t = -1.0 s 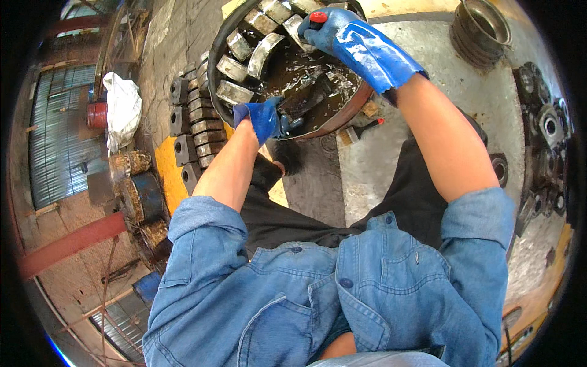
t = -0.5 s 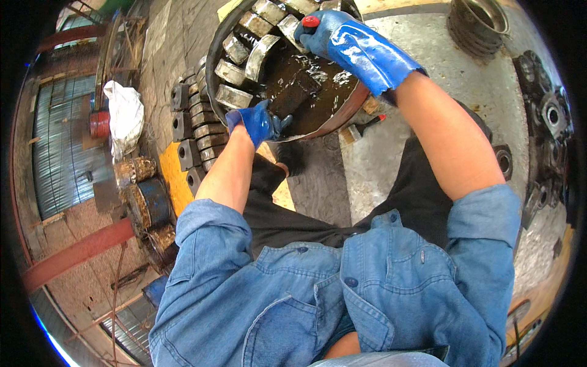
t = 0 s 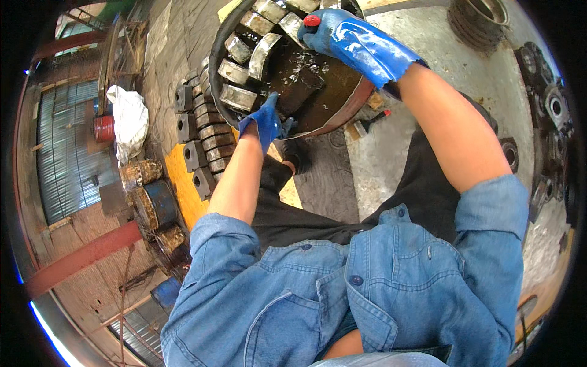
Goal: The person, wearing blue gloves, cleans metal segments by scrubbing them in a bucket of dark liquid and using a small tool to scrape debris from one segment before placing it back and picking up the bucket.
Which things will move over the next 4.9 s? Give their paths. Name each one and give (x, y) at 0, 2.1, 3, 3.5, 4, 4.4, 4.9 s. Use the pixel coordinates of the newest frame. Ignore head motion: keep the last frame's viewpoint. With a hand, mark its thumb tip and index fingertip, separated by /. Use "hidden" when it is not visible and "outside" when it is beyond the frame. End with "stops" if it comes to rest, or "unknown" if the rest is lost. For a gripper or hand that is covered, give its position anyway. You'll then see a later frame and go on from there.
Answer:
paintbrush with red-tipped black handle: (309, 29) (301, 38) (307, 43) (296, 42) (295, 41) (310, 44) (337, 57)
metal segment block with drilled holes: (298, 94) (295, 82) (292, 85) (284, 86) (299, 83) (297, 81) (304, 81)
left hand: (275, 95)/(284, 96) (308, 59)/(295, 55) (284, 100)/(271, 83) (276, 99)/(277, 91) (298, 101)/(293, 79) (298, 99)/(291, 73) (301, 102)/(277, 74)
right hand: (306, 37)/(305, 34) (305, 40)/(309, 41) (309, 49)/(310, 47) (304, 50)/(304, 49) (303, 52)/(306, 50) (305, 50)/(312, 47) (322, 66)/(331, 67)

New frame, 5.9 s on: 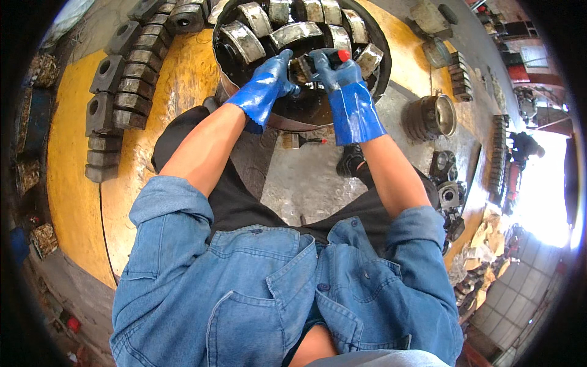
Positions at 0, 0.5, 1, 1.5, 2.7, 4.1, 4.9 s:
paintbrush with red-tipped black handle: (319, 63) (327, 76) (314, 71) (350, 79) (335, 76) (322, 70) (326, 68)
left hand: (296, 90)/(288, 52) (295, 90)/(289, 56) (298, 90)/(291, 56) (299, 93)/(291, 58) (294, 86)/(281, 59) stops
right hand: (316, 55)/(319, 55) (317, 72)/(315, 64) (312, 69)/(313, 63) (341, 75)/(341, 77) (332, 72)/(332, 66) (316, 60)/(321, 63) (324, 57)/(328, 61)

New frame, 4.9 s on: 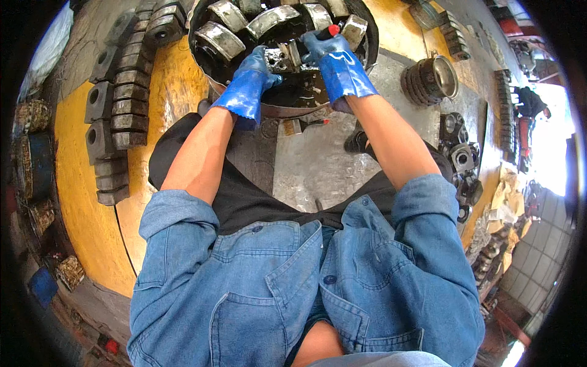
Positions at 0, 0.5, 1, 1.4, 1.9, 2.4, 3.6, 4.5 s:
paintbrush with red-tipped black handle: (309, 47) (345, 53) (329, 40) (315, 35) (334, 36) (303, 38) (296, 73) (315, 50)
metal segment block with drilled holes: (285, 59) (290, 60) (289, 59) (297, 61) (295, 61) (293, 62) (285, 59) (287, 57)
right hand: (304, 37)/(310, 40) (339, 45)/(344, 54) (324, 29)/(333, 40) (313, 21)/(325, 19) (328, 31)/(329, 39) (298, 33)/(305, 37) (289, 72)/(285, 62) (303, 45)/(303, 37)

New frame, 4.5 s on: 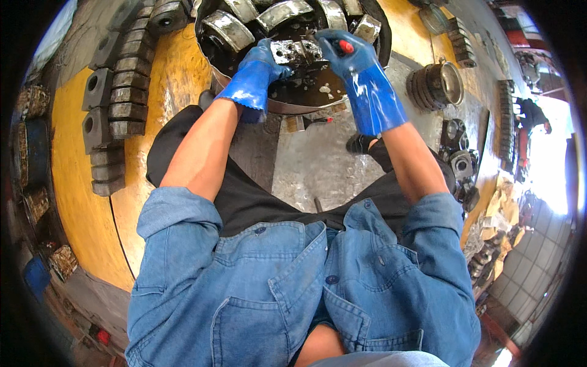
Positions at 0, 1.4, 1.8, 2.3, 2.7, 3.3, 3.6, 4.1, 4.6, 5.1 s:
paintbrush with red-tipped black handle: (328, 48) (331, 49) (347, 52) (325, 40) (324, 33) (313, 42) (340, 6) (336, 4) stops
left hand: (288, 71)/(271, 45) (277, 74)/(266, 44) (274, 73)/(263, 43) (272, 73)/(262, 43) (273, 73)/(262, 46) (270, 73)/(261, 44) (272, 77)/(264, 47) (269, 75)/(260, 47) (273, 77)/(260, 48) (276, 68)/(259, 36)
right hand: (316, 42)/(316, 34) (324, 48)/(321, 42) (337, 52)/(339, 49) (320, 38)/(319, 35) (313, 29)/(313, 26) (308, 32)/(314, 37) outside (402, 14)/(398, 18) (374, 64)/(372, 70) (425, 41)/(416, 35)

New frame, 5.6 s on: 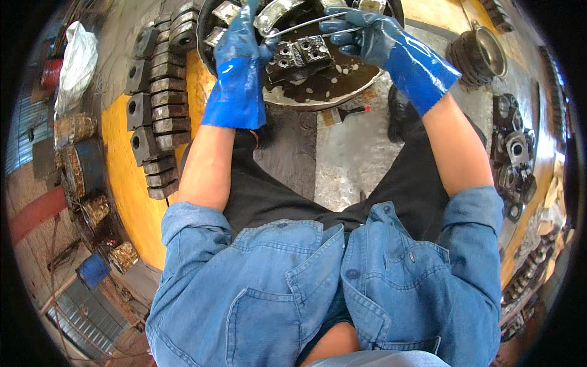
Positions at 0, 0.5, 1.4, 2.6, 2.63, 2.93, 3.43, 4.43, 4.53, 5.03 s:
bent metal wire scraper hook: (307, 23) (286, 42) (312, 55) (311, 56) (312, 57) (306, 57) (306, 56) (315, 46) stops
left hand: (273, 25)/(258, 4) (265, 21)/(263, 24) (276, 79)/(263, 42) (287, 75)/(268, 45) (287, 75)/(269, 45) (287, 75)/(268, 45) (288, 75)/(267, 47) (289, 75)/(269, 46) stops
right hand: (339, 12)/(328, 14) (312, 49)/(307, 22) (328, 65)/(329, 66) (331, 64)/(330, 64) (334, 67)/(332, 66) (327, 68)/(326, 66) (327, 62)/(329, 64) (334, 61)/(333, 62) (333, 59)/(334, 61) (329, 55)/(332, 58)

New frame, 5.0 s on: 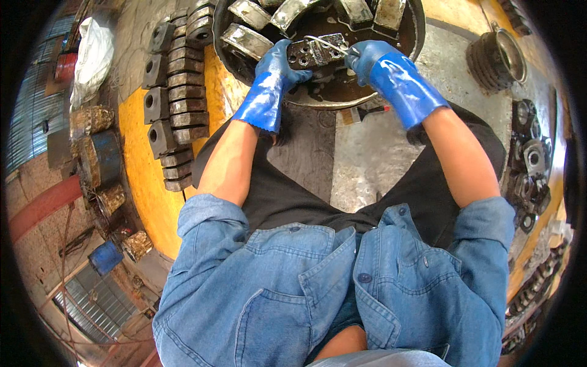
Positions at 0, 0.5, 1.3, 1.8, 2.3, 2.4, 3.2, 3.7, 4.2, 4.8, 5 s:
metal segment block with drilled holes: (316, 51) (317, 51) (314, 42) (315, 39) (325, 44) stops
bent metal wire scraper hook: (332, 46) (341, 53) (331, 45) (340, 45) (359, 29) (359, 29) (357, 35) (376, 31) (369, 29) (367, 41) (365, 42)
left hand: (308, 73)/(292, 46) (308, 73)/(289, 44) (313, 65)/(282, 44) (315, 60)/(286, 43) (319, 65)/(299, 45) (319, 65)/(297, 44) (316, 68)/(294, 39) stops
right hand: (349, 56)/(353, 59) (353, 67)/(356, 69) (348, 62)/(352, 65) (357, 61)/(361, 59) (370, 48)/(372, 55) (368, 50)/(370, 56) (374, 52)/(375, 55) (395, 52)/(396, 51) (384, 47)/(390, 54) (387, 57)/(390, 62) (383, 57)/(384, 63)

